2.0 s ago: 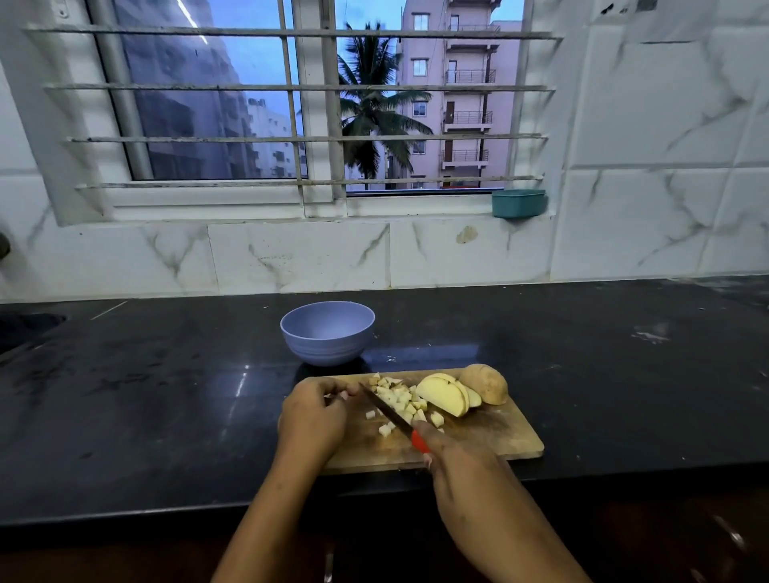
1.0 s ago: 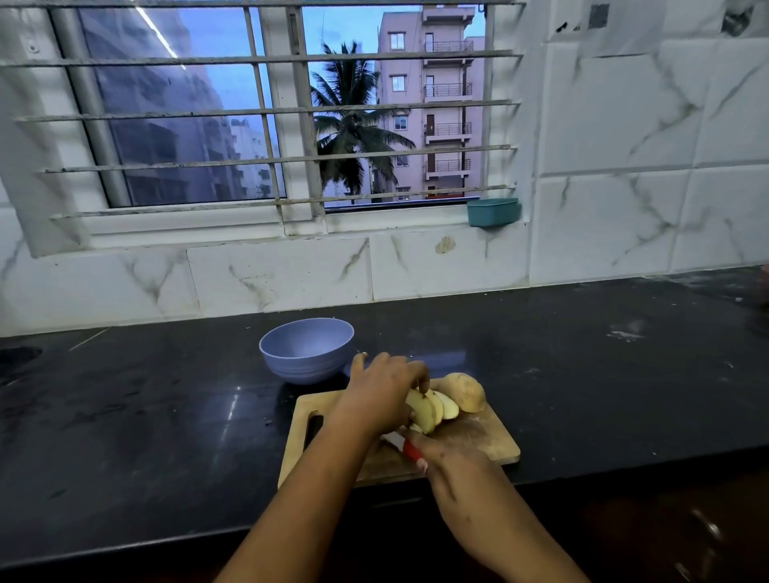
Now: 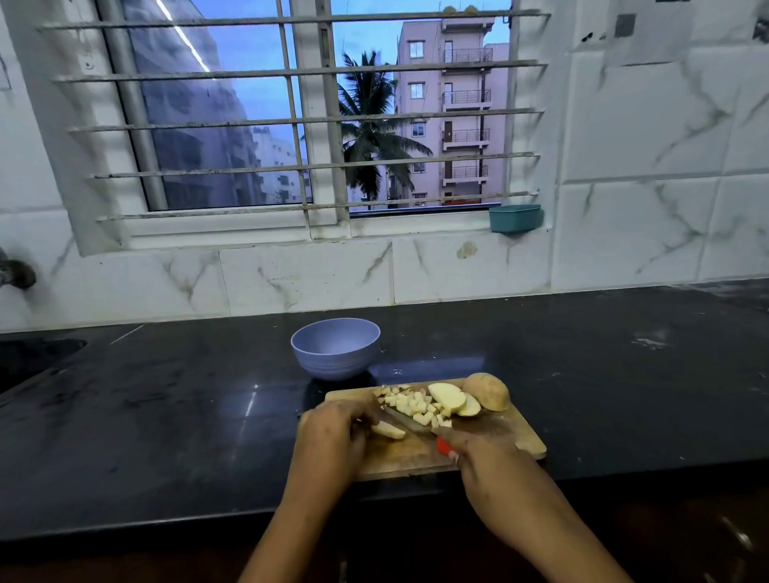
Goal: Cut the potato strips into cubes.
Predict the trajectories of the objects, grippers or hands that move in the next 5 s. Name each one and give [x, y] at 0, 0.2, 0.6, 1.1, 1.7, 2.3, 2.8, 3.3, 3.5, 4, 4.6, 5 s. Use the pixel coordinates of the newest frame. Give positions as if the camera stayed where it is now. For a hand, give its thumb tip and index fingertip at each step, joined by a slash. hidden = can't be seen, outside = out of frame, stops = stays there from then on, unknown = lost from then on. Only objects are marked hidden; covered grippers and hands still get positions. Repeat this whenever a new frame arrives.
red-handled knife: [439, 442] [440, 439] [430, 440] [427, 439] [404, 421] [426, 436] [457, 449] [393, 425] [385, 423] [442, 464] [461, 437] [462, 464]
left hand: [358, 427]/[383, 423] [347, 432]/[372, 413] [398, 426]/[363, 394] [385, 425]/[360, 382] [383, 429]/[364, 409] [383, 427]/[365, 411] [377, 428]/[363, 410] [375, 431]/[363, 413] [374, 430]/[363, 414] [374, 426]/[361, 413] [384, 428]/[365, 401] [390, 421]/[375, 383]
right hand: [456, 443]/[425, 409] [454, 440]/[426, 406] [434, 435]/[419, 402] [430, 430]/[414, 398] [415, 411]/[400, 407] [443, 425]/[431, 427] [460, 431]/[440, 427] [404, 419]/[393, 411] [394, 422]/[390, 410] [458, 456]/[443, 459] [462, 429]/[439, 397] [465, 462]/[440, 432]

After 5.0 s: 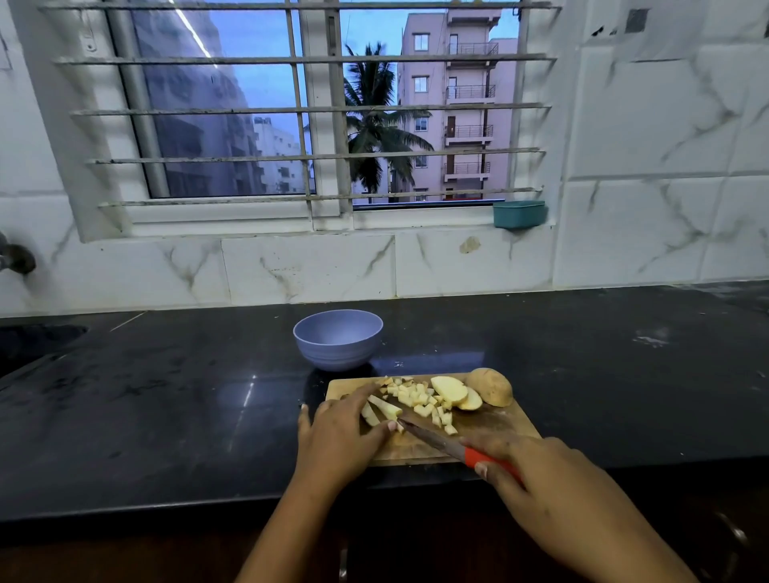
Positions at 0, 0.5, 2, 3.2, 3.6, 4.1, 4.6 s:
red-handled knife: [466, 454] [474, 444] [473, 432] [432, 447] [423, 443] [410, 438] [413, 442]
half-moon potato slices: [382, 410] [385, 410] [416, 418] [389, 425] stops
left hand: [392, 412]/[378, 375] [389, 405]/[389, 398] [405, 406]/[412, 406] [398, 424]/[397, 425] [399, 423]/[385, 429] [387, 427]/[375, 434] [385, 425]/[390, 420]
right hand: [469, 452]/[444, 423] [478, 433]/[456, 409] [477, 432]/[459, 404] [438, 447]/[415, 399] [442, 455]/[410, 398] [431, 454]/[403, 394] [436, 457]/[405, 398]

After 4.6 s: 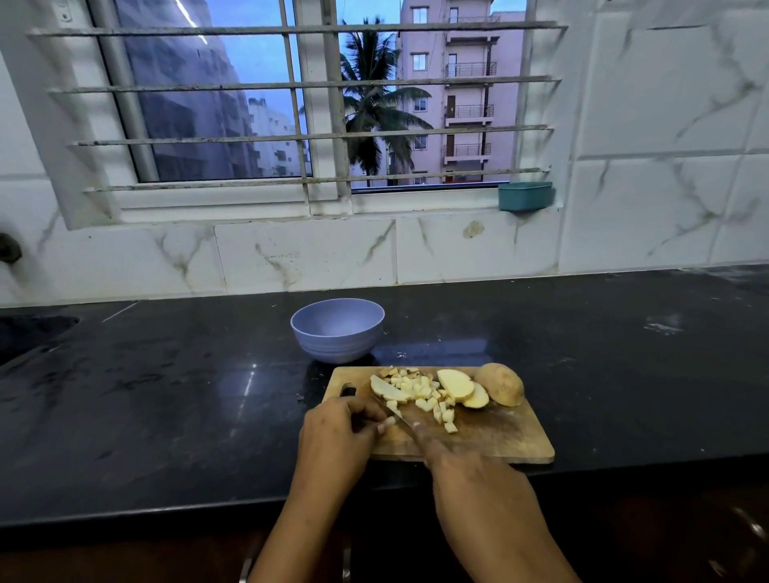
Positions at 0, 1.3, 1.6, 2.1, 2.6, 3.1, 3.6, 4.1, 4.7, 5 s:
red-handled knife: [418, 440] [410, 448] [408, 451] [473, 429] [456, 455] [463, 436] [460, 415] [446, 453] [430, 446] [421, 442]
half-moon potato slices: [389, 420] [376, 428] [376, 427] hidden hidden hidden hidden hidden hidden hidden
left hand: [388, 421]/[393, 417] [378, 428]/[357, 400] [377, 424]/[359, 396] [407, 410]/[403, 381] [379, 390]/[388, 381] [406, 393]/[384, 390] [400, 403]/[381, 397] [403, 430]/[393, 427] [393, 433]/[394, 431] [394, 434]/[390, 430]
right hand: [443, 456]/[410, 394] [425, 459]/[398, 404] [423, 466]/[399, 411] [479, 432]/[460, 394] [466, 454]/[446, 409] [473, 436]/[452, 397] [468, 430]/[452, 385] [453, 452]/[430, 405] [445, 464]/[415, 399] [445, 464]/[411, 402]

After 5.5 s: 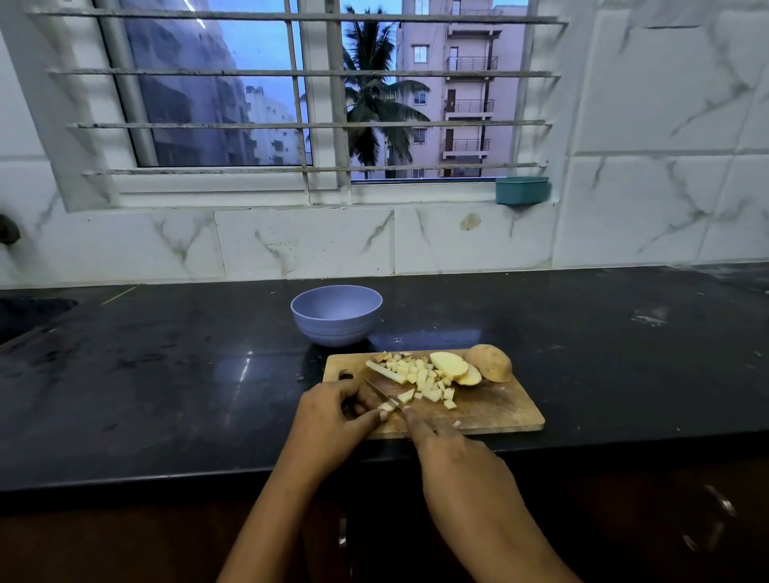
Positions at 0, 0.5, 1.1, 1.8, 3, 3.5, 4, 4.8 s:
red-handled knife: [405, 415] [402, 415] [395, 418] [391, 421] [446, 412] [459, 419] [460, 413] [417, 400]
left hand: [388, 413]/[377, 415] [383, 413]/[384, 408] [378, 412]/[373, 407] [368, 415]/[357, 401] [384, 376]/[393, 364] [386, 369]/[389, 356] [389, 380]/[382, 366] [388, 398]/[394, 395]
right hand: [425, 451]/[401, 385] [428, 442]/[398, 383] [420, 459]/[393, 389] [416, 463]/[390, 394] [457, 416]/[434, 387] [469, 421]/[446, 373] [475, 411]/[447, 367] [445, 422]/[417, 360]

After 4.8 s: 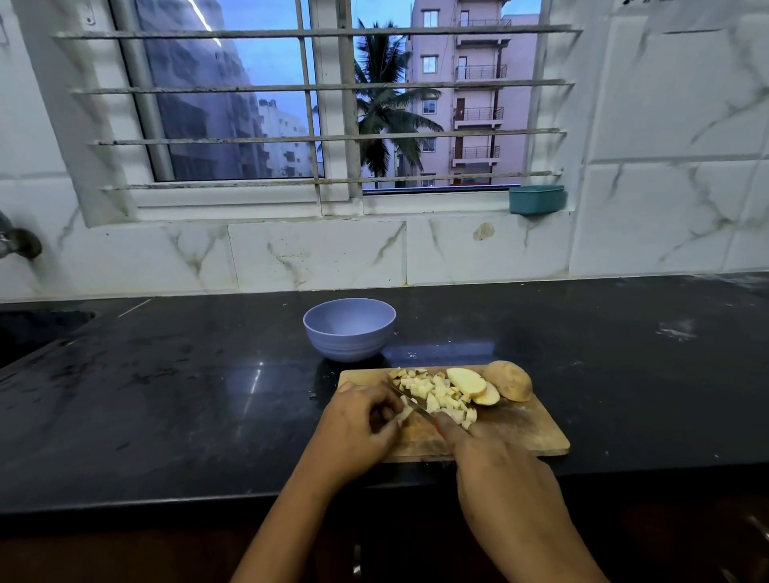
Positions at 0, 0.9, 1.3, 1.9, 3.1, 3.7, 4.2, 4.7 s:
red-handled knife: [434, 422] [427, 422] [420, 426] [428, 426] [415, 428] [413, 444] [463, 429] [479, 420]
left hand: [403, 418]/[409, 415] [391, 416]/[391, 395] [394, 416]/[382, 395] [389, 418]/[375, 396] [388, 427]/[363, 404] [381, 424]/[362, 405] [401, 407]/[394, 388] [405, 396]/[396, 381]
right hand: [464, 446]/[433, 380] [461, 450]/[429, 385] [451, 459]/[420, 390] [462, 451]/[426, 384] [444, 448]/[415, 388] [437, 476]/[411, 404] [488, 442]/[461, 383] [508, 461]/[470, 381]

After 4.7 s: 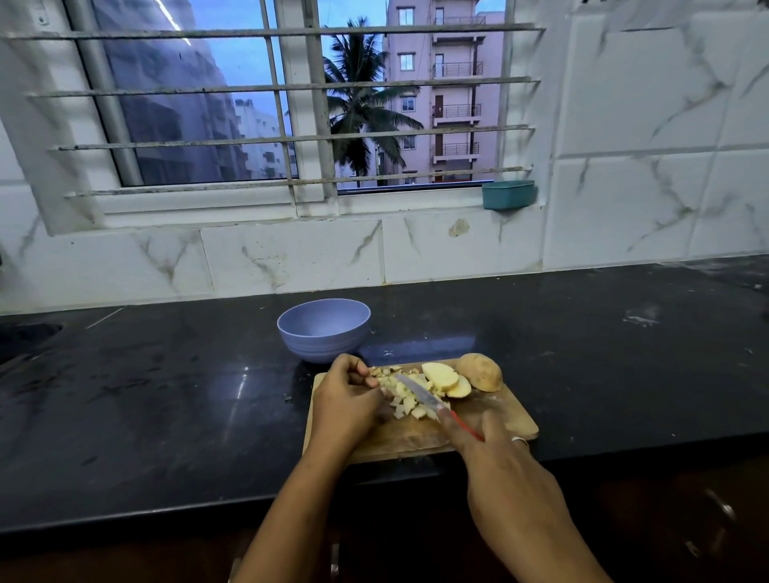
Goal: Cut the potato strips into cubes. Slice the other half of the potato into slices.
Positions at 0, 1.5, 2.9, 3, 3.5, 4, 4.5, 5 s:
red-handled knife: [448, 414] [541, 414] [447, 421] [447, 419] [453, 381] [472, 366] stops
thick oval potato slice: [440, 375] [444, 374] [370, 406] [375, 408] [381, 416] [381, 416] [381, 416] [377, 410]
pile of potato cubes: [408, 394] [408, 394] [419, 386] [423, 385] [426, 391] [438, 393] [439, 388] [437, 395]
left hand: [379, 394]/[368, 379] [470, 398]/[453, 360] [377, 391]/[367, 379] [378, 392]/[369, 378] [397, 349]/[388, 352] [433, 331]/[427, 356] [404, 326]/[402, 358] [436, 369]/[404, 355]
right hand: [477, 452]/[438, 376] [561, 434]/[537, 400] [459, 422]/[437, 381] [458, 420]/[436, 379] [460, 388]/[446, 352] [477, 377]/[471, 347] [480, 379]/[474, 349] [478, 383]/[472, 352]

